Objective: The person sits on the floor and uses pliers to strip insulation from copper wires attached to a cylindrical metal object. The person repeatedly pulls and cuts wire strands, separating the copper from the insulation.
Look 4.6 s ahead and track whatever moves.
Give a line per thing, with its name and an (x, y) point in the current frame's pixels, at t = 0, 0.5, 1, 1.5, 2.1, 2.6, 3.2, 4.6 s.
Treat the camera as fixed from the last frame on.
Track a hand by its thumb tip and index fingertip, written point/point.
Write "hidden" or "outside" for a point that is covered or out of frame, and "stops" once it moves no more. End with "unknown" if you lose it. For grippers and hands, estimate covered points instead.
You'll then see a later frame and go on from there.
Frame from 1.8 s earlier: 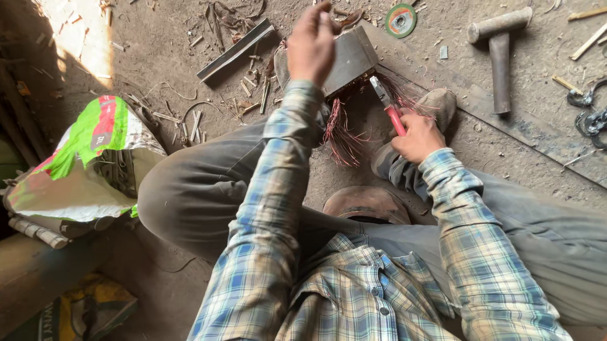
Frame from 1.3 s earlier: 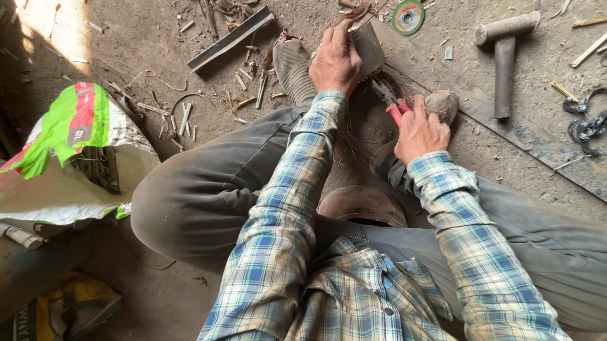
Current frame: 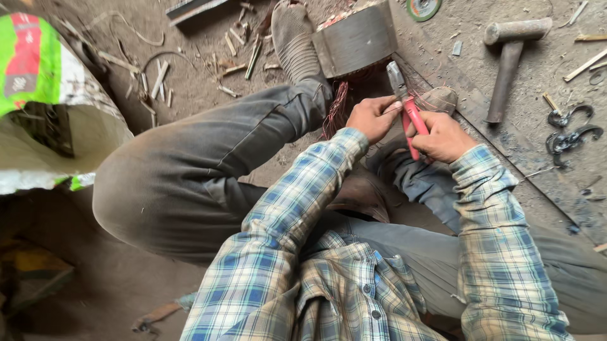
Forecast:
red-handled pliers: (407, 104) (403, 96) (402, 90) (397, 98) (389, 149) (379, 161) (400, 158) (399, 122)
cylindrical metal stator with copper wires: (355, 40) (355, 40) (355, 40) (355, 40) (375, 28) (358, 39) stops
left hand: (399, 108)/(400, 100) (406, 113)/(403, 103) (402, 93)/(401, 105) (374, 50)/(366, 52) (386, 1)/outside (373, 117)/(384, 95) (342, 129)/(359, 122) (343, 37)/(354, 15)
right hand: (416, 143)/(411, 139) (419, 135)/(424, 113) (416, 124)/(430, 111) (405, 120)/(412, 93) (392, 160)/(403, 145) (381, 180)/(388, 158) (384, 185)/(376, 162) (387, 149)/(381, 123)

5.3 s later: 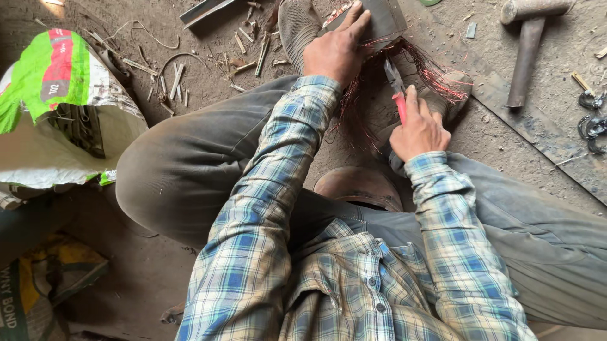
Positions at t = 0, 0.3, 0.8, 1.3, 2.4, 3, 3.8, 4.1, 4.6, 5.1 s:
red-handled pliers: (398, 94) (398, 95) (381, 115) (391, 130) (364, 133) stops
cylindrical metal stator with copper wires: (370, 25) (370, 25) (369, 25) (362, 27) (362, 27) (361, 34) (365, 30) (365, 30) (374, 24) (373, 25)
left hand: (365, 51)/(367, 10) (366, 49)/(366, 10) (363, 46)/(364, 6) (396, 72)/(378, 76) (371, 88)/(374, 81) (378, 90)/(378, 81) (360, 131)/(359, 127) (344, 84)/(350, 79) (373, 52)/(359, 4) (374, 55)/(362, 5)
right hand: (402, 127)/(414, 86) (402, 123)/(418, 85) (381, 145)/(390, 128) (384, 147)/(385, 146) (440, 55)/(439, 49) (372, 51)/(367, 3) (406, 37)/(408, 29) (389, 66)/(388, 64) (381, 62)/(384, 60) (380, 62)/(383, 65)

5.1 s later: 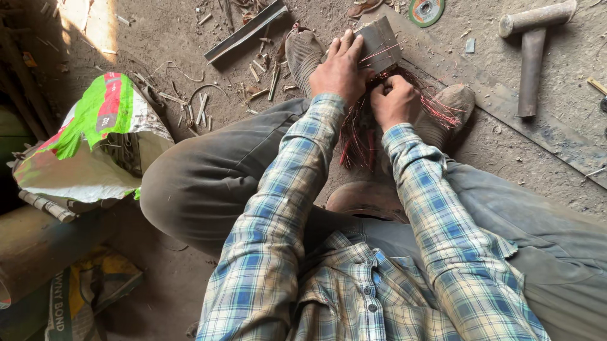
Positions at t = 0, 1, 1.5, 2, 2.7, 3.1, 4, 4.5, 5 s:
red-handled pliers: (370, 147) (370, 147) (370, 147) (370, 147) (362, 131) (392, 147) (402, 115) (401, 115) (397, 122)
cylindrical metal stator with copper wires: (370, 49) (374, 48) (360, 58) (371, 52) (372, 51) (372, 50) (372, 61) hidden hidden
left hand: (372, 76)/(358, 33) (373, 72)/(362, 31) (333, 32)/(329, 16) (359, 23)/(357, 7) (363, 34)/(361, 12) (368, 32)/(365, 7) (374, 31)/(364, 37) unknown
right hand: (379, 82)/(382, 84) (412, 87)/(415, 81) (385, 161)/(390, 161) (353, 158)/(390, 130) (354, 140)/(380, 112) (386, 161)/(397, 159) (407, 148)/(421, 108) (409, 147)/(425, 107) (407, 157)/(418, 137)

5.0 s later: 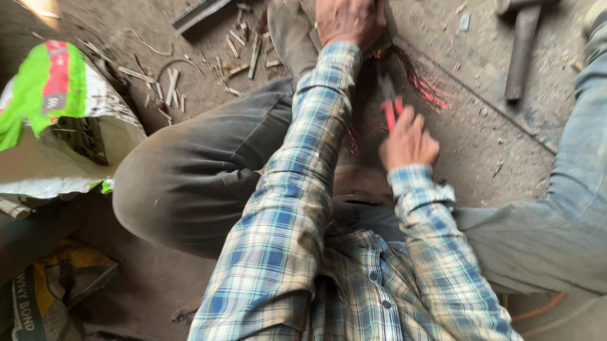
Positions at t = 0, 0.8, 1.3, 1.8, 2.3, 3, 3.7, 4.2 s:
red-handled pliers: (390, 102) (420, 89) (399, 85) (388, 96) (386, 96) (394, 90) stops
cylindrical metal stator with copper wires: hidden (358, 32) (358, 32) (369, 21) (370, 22) (372, 21) (370, 16) (371, 22)
right hand: (399, 139)/(410, 118) (425, 129)/(445, 90) (408, 121)/(422, 80) (396, 125)/(408, 106) (391, 130)/(405, 112) (402, 123)/(420, 90) (396, 124)/(409, 109) (396, 124)/(411, 98)

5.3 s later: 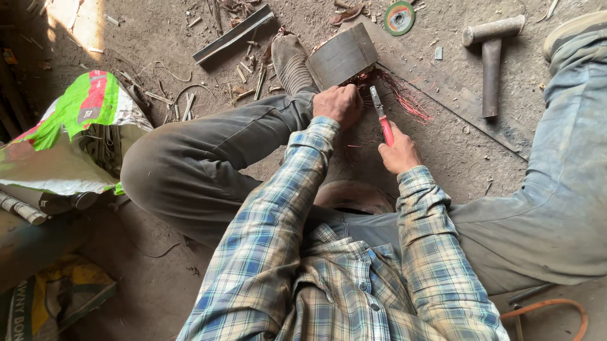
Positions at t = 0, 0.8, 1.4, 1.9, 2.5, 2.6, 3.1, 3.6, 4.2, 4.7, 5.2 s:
red-handled pliers: (382, 117) (377, 113) (386, 110) (386, 110) (385, 113) (385, 115) (401, 144) (391, 113) (387, 112) (401, 148) (400, 116)
left hand: (357, 90)/(350, 95) (352, 116)/(355, 106) (341, 129)/(358, 119) (327, 79)/(338, 67) (346, 82)/(354, 57) (345, 83)/(356, 54) (362, 113)/(361, 109) (346, 105)/(358, 94) (342, 79)/(353, 49) (369, 101)/(359, 98) (357, 132)/(356, 131)
right hand: (383, 146)/(387, 118) (380, 142)/(387, 112) (390, 138)/(399, 107) (393, 140)/(399, 106) (392, 143)/(401, 110) (391, 148)/(399, 117) (398, 172)/(406, 149) (398, 145)/(408, 111) (395, 145)/(402, 112) (402, 176)/(409, 155) (405, 149)/(416, 116)

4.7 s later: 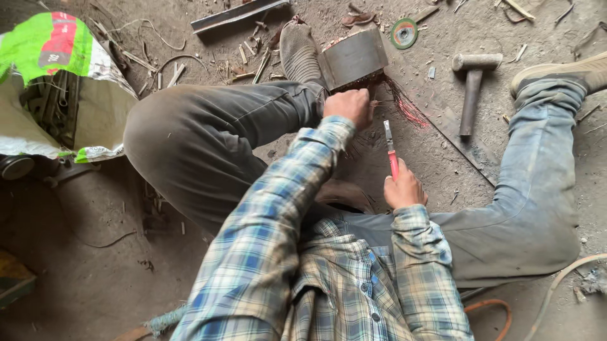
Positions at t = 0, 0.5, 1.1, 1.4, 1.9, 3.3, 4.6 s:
red-handled pliers: (392, 152) (394, 123) (378, 137) (373, 163) (397, 136) (378, 115) (372, 126)
left hand: (370, 104)/(360, 99) (353, 132)/(351, 132) (363, 89)/(358, 86) (370, 132)/(371, 126) (350, 140)/(353, 139) (349, 81)/(363, 51) (356, 92)/(353, 86)
right hand: (390, 179)/(397, 160) (396, 154)/(409, 125) (383, 163)/(392, 131) (379, 185)/(385, 158) (403, 167)/(411, 136) (381, 145)/(391, 127) (371, 152)/(377, 129)

